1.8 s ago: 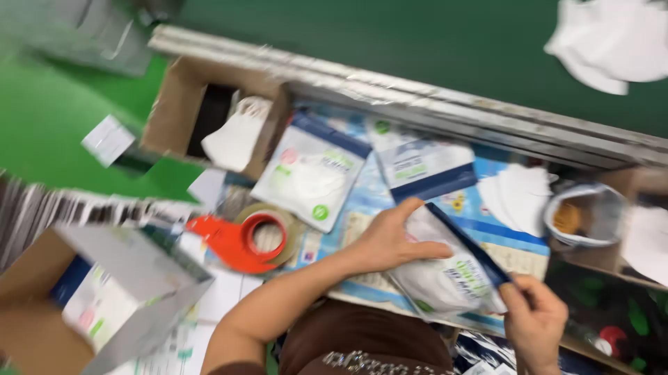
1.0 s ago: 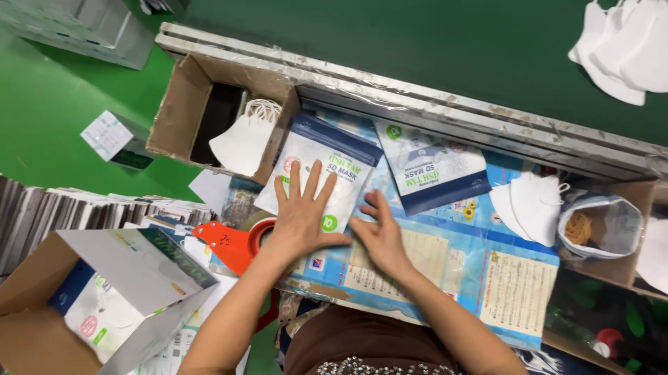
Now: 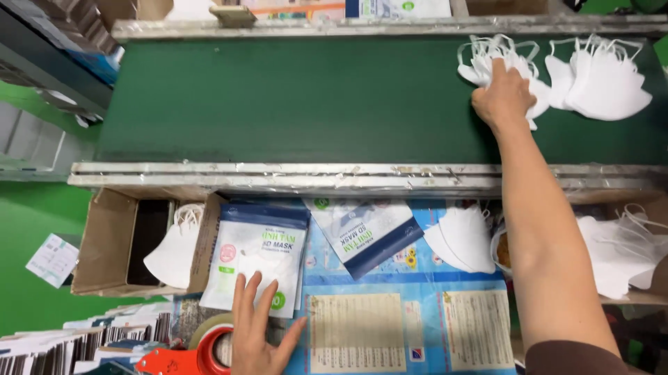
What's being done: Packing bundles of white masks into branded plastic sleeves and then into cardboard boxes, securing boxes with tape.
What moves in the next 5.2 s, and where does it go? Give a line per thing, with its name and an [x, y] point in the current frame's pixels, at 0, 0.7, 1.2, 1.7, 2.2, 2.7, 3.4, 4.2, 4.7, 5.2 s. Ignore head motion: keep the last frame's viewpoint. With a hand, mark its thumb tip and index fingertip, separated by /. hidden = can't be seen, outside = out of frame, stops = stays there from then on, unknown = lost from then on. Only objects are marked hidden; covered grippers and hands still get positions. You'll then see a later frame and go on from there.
bundle of white masks: [503, 75] [380, 334] [397, 341] outside [452, 266] [446, 286] [446, 285] hidden hidden hidden
branded plastic mask sleeve: [363, 233] [363, 233] [363, 233] [363, 233] [362, 233] [366, 240] [368, 258] [417, 347] outside outside
left hand: [301, 323]/[273, 285] [379, 344]/[378, 305] outside/[380, 336] outside/[399, 358] [376, 265]/[376, 257] [379, 270]/[378, 269] [401, 329]/[399, 323] outside outside outside
right hand: [479, 97]/[503, 64] [380, 359]/[383, 305] [401, 360]/[409, 317] [397, 365]/[393, 327] [425, 286]/[421, 269] [420, 301]/[419, 284] [416, 302]/[410, 291] [449, 348]/[439, 329] [428, 369]/[432, 325] [432, 364]/[430, 316]

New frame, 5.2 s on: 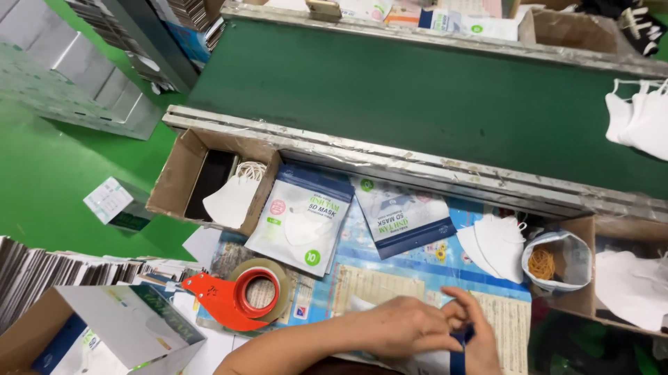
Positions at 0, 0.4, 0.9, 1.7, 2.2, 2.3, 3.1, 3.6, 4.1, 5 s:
branded plastic mask sleeve: [423, 349] [419, 344] [424, 335] [303, 215] stops
bundle of white masks: [640, 120] [640, 120] [640, 120] [640, 120] [640, 120] [640, 120] [425, 240] [424, 293] [418, 289] [483, 260]
left hand: [452, 354]/[437, 343] [441, 332]/[443, 321] [425, 299]/[421, 295] [297, 207]/[272, 177] [316, 202]/[309, 186] [329, 218]/[324, 201] [407, 264]/[410, 245] [354, 237]/[409, 276] [405, 323]/[413, 294] [404, 246]/[403, 240]
right hand: [438, 330]/[445, 289] [447, 339]/[447, 333] [459, 350]/[460, 342] [378, 328]/[374, 313] [420, 161]/[451, 117] [440, 129]/[476, 78] [422, 300]/[419, 256] [443, 324]/[433, 285] [410, 320]/[420, 291] [447, 281]/[440, 273]

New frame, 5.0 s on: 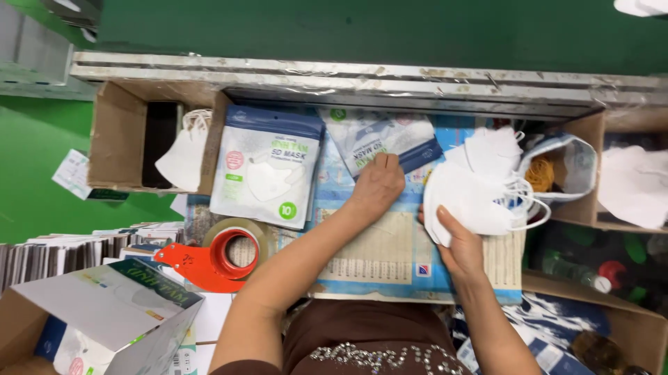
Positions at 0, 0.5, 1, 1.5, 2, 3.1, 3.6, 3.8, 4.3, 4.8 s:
bundle of white masks: [475, 196] [455, 181] [466, 204] [473, 234] hidden hidden hidden hidden hidden hidden
branded plastic mask sleeve: [383, 143] [385, 147] [387, 163] [424, 234] [408, 272] [411, 286] [386, 270] [381, 272] [297, 196] [242, 172]
left hand: [392, 180]/[391, 174] [404, 185]/[401, 183] [416, 224]/[415, 218] [445, 287]/[439, 260] [423, 271]/[422, 247] [450, 286]/[440, 277] [408, 273]/[405, 258] [397, 261]/[386, 257] [296, 161]/[236, 130] [305, 164]/[257, 134]
right hand: [441, 210]/[433, 202] [422, 197]/[420, 182] [431, 219]/[430, 206] [460, 254]/[460, 235] [440, 258]/[440, 241] [427, 254]/[427, 231] [436, 250]/[437, 230] [432, 264]/[432, 241] [361, 150]/[367, 167] [357, 162]/[354, 156]

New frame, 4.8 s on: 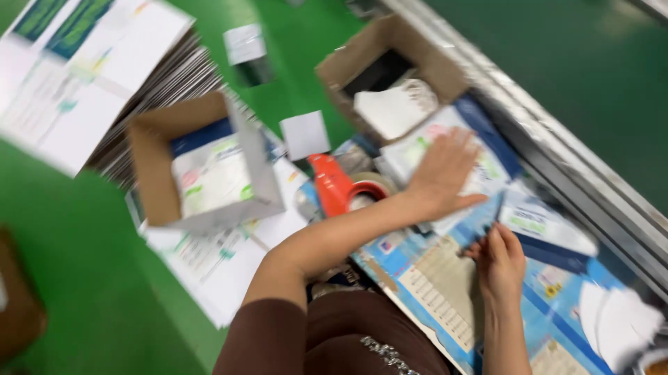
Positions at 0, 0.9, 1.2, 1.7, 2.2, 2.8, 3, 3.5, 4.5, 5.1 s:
white printed cardboard box: [207, 165] [223, 186] [223, 187] [215, 214] [243, 213] [252, 238] [233, 245] [233, 245] [257, 222] [232, 233]
red tape dispenser: [342, 190] [342, 190] [342, 190] [342, 190] [355, 183] [269, 227] [285, 231] [286, 225] [340, 249] [334, 241]
left hand: [482, 200]/[474, 148] [213, 197]/[200, 185] [243, 223]/[222, 211] [172, 187]/[156, 176] [222, 182]/[203, 183] [232, 210]/[221, 201] [194, 188]/[200, 190] [209, 195]/[216, 199] [221, 198]/[225, 199] [188, 245]/[207, 247]
right hand: [495, 232]/[493, 224] [249, 237]/[225, 211] [305, 129]/[301, 143] [249, 269]/[240, 210] [341, 220]/[360, 189] [290, 237]/[292, 220] [303, 245]/[305, 222] [305, 244]/[308, 222] [341, 260]/[348, 231] [324, 242]/[329, 221]

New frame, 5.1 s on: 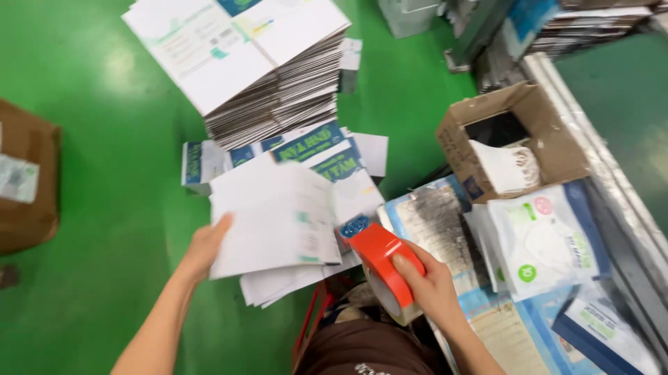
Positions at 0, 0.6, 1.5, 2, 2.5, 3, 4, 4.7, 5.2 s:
white printed cardboard box: [273, 219] hidden hidden hidden [469, 12] stops
red tape dispenser: [384, 262] [386, 228] [408, 223] stops
branded plastic mask sleeve: [605, 331] [605, 331] [605, 331] [605, 331] [605, 331] [605, 331] [546, 318] [595, 340] outside
right hand: [390, 263]/[393, 243] [377, 273]/[394, 235] outside outside outside outside outside outside/[527, 370] outside

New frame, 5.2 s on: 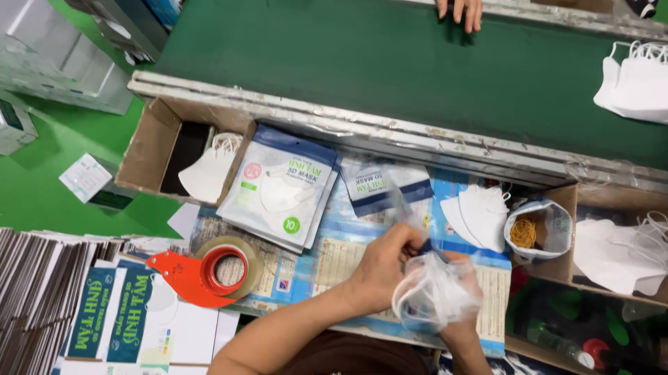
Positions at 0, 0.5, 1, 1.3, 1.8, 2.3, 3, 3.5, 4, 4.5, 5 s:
branded plastic mask sleeve: [407, 224] [428, 303] [439, 346] [423, 331] [412, 309] [419, 299] [259, 178] [201, 223] stops
flat printed box blank: [146, 333] [146, 333] [146, 333] [146, 333] [146, 333] [146, 333] [146, 333] [146, 333] outside outside outside
left hand: [430, 270]/[424, 252] [451, 324]/[454, 280] [457, 352]/[441, 335] [442, 327]/[420, 314] [435, 292]/[423, 291] [410, 265]/[410, 256] [273, 184]/[248, 162] [142, 294]/[121, 291] [129, 350]/[97, 366] outside outside
right hand: [424, 276]/[436, 254] [443, 316]/[439, 300] [441, 323]/[454, 282] [452, 328]/[453, 301] [449, 322]/[452, 306] [486, 319]/[480, 302] [289, 196]/[331, 150] [322, 247]/[321, 235] [238, 351]/[249, 324] [216, 350]/[223, 335] [52, 364]/[35, 301]

